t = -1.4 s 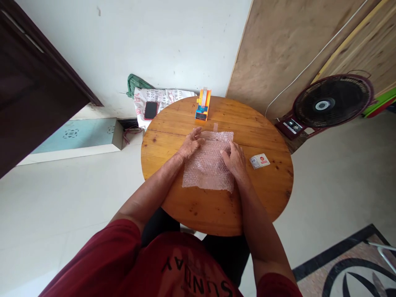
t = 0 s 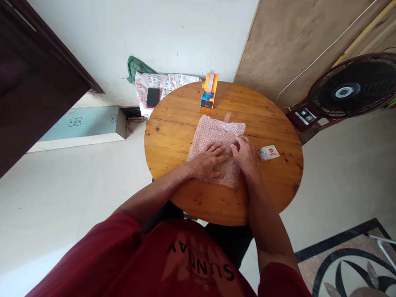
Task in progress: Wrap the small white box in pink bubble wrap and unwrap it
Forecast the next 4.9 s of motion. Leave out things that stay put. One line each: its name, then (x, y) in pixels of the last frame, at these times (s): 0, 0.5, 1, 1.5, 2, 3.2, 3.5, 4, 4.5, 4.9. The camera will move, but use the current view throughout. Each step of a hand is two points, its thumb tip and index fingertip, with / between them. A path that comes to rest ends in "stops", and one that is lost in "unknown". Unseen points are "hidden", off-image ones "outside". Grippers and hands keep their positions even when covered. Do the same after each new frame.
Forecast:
small white box: (269, 153) (269, 153) (269, 153) (269, 153) (265, 154) (224, 149) stops
left hand: (220, 177)/(229, 158) (214, 157)/(217, 144) (214, 159)/(217, 142) (217, 160)/(217, 141) (217, 161)/(217, 142) (215, 160)/(216, 134) (213, 158)/(217, 135) (209, 154)/(214, 132) stops
right hand: (232, 146)/(231, 139) (231, 149)/(230, 143) (233, 149)/(230, 144) (239, 144)/(235, 143) (259, 151)/(271, 141) (223, 152)/(225, 136) (220, 154)/(223, 135) (224, 154)/(223, 137) stops

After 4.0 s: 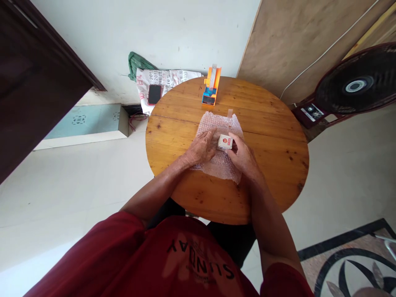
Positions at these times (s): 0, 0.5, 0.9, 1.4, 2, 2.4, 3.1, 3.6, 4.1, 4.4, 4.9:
left hand: (211, 151)/(217, 128) (211, 151)/(218, 130) (210, 150)/(218, 129) (210, 151)/(219, 130) (211, 149)/(219, 130) (212, 149)/(220, 131) (211, 149)/(219, 132) (212, 149)/(220, 136) (212, 150)/(220, 139) (212, 150)/(220, 142) (212, 150)/(219, 144)
right hand: (227, 150)/(226, 133) (226, 151)/(225, 134) (226, 153)/(225, 133) (228, 150)/(227, 134) (229, 149)/(230, 132) (228, 154)/(231, 131) (234, 150)/(237, 130) (231, 153)/(231, 141) (230, 155)/(230, 153) stops

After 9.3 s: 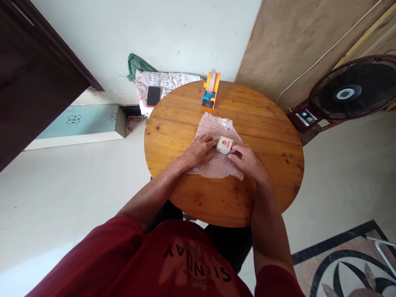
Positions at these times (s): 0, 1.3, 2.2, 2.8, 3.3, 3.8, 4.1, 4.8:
left hand: (211, 153)/(216, 148) (211, 152)/(217, 148) (211, 153)/(217, 148) (212, 152)/(218, 146) (211, 154)/(220, 139) (207, 154)/(219, 138) (207, 153)/(219, 136) (206, 172)/(210, 169)
right hand: (231, 155)/(230, 157) (231, 155)/(231, 157) (231, 155)/(231, 157) (230, 154)/(229, 143) (225, 152)/(226, 139) stops

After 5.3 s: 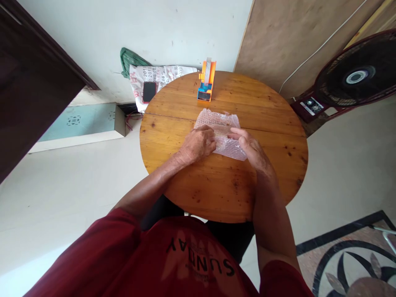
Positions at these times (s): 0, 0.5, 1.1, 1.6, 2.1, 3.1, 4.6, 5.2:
small white box: (221, 142) (220, 145) (220, 146) (219, 148) (217, 148) (213, 148) hidden hidden
left hand: (213, 142)/(213, 143) (216, 142)/(213, 143) (216, 142)/(213, 139) (214, 144)/(216, 139) (214, 144)/(215, 139) (201, 147)/(193, 134) (211, 155)/(216, 157) (216, 155)/(219, 151)
right hand: (237, 139)/(229, 129) (228, 142)/(227, 142) (231, 143)/(231, 143) (230, 144)/(226, 138) (219, 146)/(220, 147) (219, 146)/(221, 147) (219, 150)/(217, 149) (230, 150)/(235, 140)

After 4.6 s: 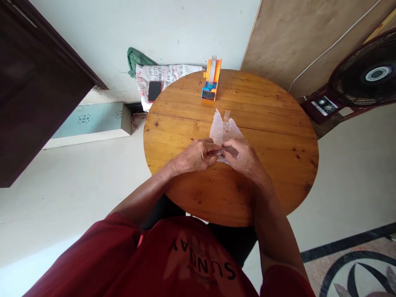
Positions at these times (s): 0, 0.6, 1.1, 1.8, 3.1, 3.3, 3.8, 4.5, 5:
left hand: (214, 156)/(219, 158) (218, 156)/(223, 152) (217, 156)/(222, 152) (219, 157)/(224, 153) (218, 156)/(222, 156) (219, 157)/(223, 157) (221, 157)/(220, 154) (230, 159)/(220, 155) (223, 156)/(219, 158)
right hand: (223, 151)/(220, 150) (234, 151)/(240, 140) (233, 152)/(238, 146) (226, 145)/(227, 138) (228, 151)/(223, 141) (225, 150)/(221, 143) (224, 156)/(218, 143) (231, 157)/(222, 134) (236, 145)/(233, 136)

